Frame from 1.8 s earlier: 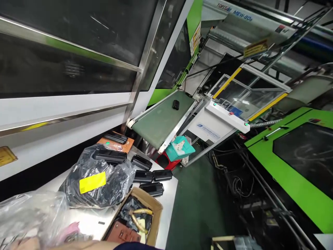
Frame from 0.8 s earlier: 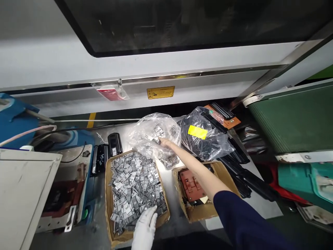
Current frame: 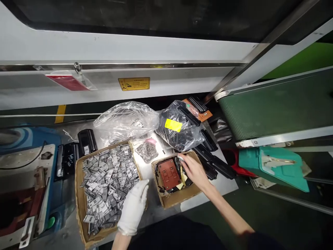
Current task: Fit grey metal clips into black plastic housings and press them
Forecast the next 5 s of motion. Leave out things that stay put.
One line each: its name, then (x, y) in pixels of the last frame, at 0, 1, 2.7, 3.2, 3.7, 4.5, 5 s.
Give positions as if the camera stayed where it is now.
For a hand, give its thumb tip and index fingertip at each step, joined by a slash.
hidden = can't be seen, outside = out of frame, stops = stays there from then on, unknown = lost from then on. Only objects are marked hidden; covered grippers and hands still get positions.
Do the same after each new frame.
handful of grey metal clips: (180, 159) (187, 181) (187, 181) (187, 181) hidden hidden hidden
left hand: (145, 186)/(147, 181) (149, 162)/(148, 158) (145, 162)/(148, 164) (153, 173)/(156, 184) (166, 176)/(166, 179) (162, 174)/(169, 180) unknown
right hand: (183, 162)/(177, 154) (144, 156)/(145, 153) (152, 149)/(148, 147) (145, 148)/(144, 148) (177, 171)/(174, 173) (174, 171)/(173, 175) (175, 163)/(168, 173)

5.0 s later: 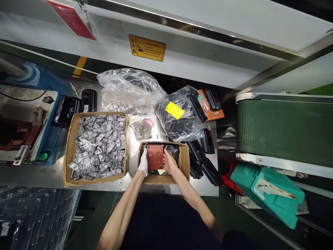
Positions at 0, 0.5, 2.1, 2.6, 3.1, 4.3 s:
grey metal clip: hidden hidden hidden hidden (150, 160) (159, 157)
grey metal clip: hidden hidden hidden hidden (145, 178) (150, 154)
right hand: (164, 149)/(155, 155) (171, 173)/(167, 173) unknown

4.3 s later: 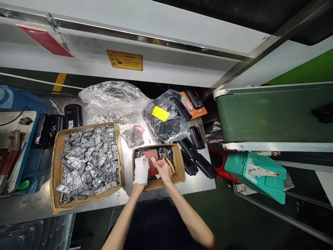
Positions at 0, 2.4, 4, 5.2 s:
left hand: (145, 158)/(145, 158) (143, 161)/(147, 160) (108, 153)/(114, 151) (128, 143)/(129, 150)
right hand: (155, 162)/(157, 164) (155, 158)/(151, 157) (131, 135)/(133, 136) (136, 140)/(130, 140)

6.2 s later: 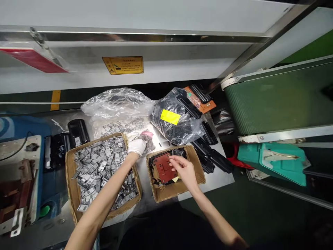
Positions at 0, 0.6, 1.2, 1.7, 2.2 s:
small metal pin: (169, 159) (175, 198) (169, 163) hidden hidden
right hand: (170, 159)/(167, 158) (174, 193)/(174, 205) (172, 164)/(169, 167) (167, 164)/(169, 164) (167, 163)/(168, 163)

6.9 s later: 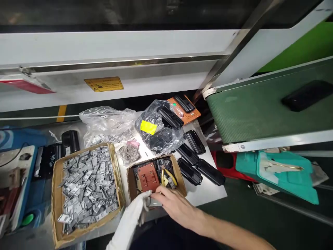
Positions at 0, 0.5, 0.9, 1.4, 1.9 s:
grey metal clip: (155, 200) (160, 184) (152, 177) stops
right hand: (162, 202)/(149, 201) (167, 186)/(158, 184) (151, 176)/(151, 172) (154, 175)/(148, 174) (153, 174)/(151, 175)

